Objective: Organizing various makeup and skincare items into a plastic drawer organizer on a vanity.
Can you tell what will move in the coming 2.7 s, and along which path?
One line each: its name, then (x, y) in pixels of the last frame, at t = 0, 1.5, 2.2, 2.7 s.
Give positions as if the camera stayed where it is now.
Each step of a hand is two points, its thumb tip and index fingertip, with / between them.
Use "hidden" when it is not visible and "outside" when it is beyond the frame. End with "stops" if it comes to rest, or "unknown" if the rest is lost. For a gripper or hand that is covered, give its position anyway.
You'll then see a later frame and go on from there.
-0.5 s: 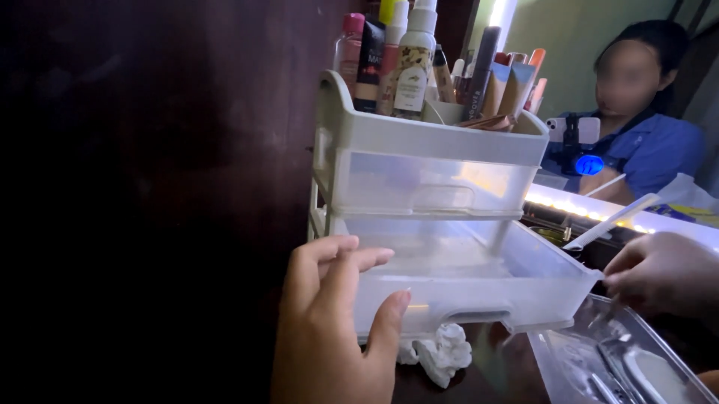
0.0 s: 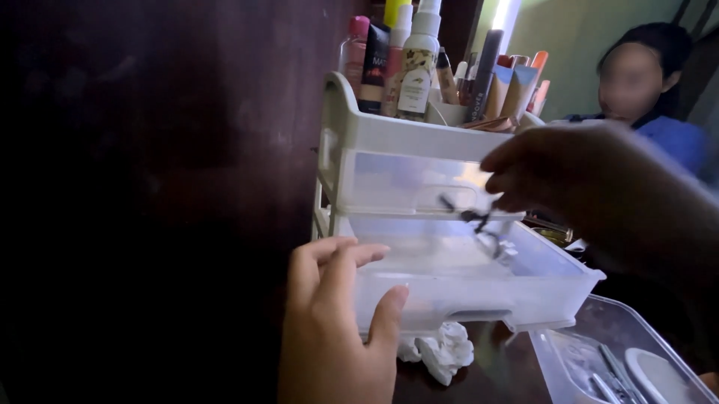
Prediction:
black and silver metal makeup tool: (481, 227) (412, 267) stops
right hand: (514, 195)/(500, 173) (629, 334)/(637, 342) (617, 362)/(628, 364) (597, 363)/(611, 368)

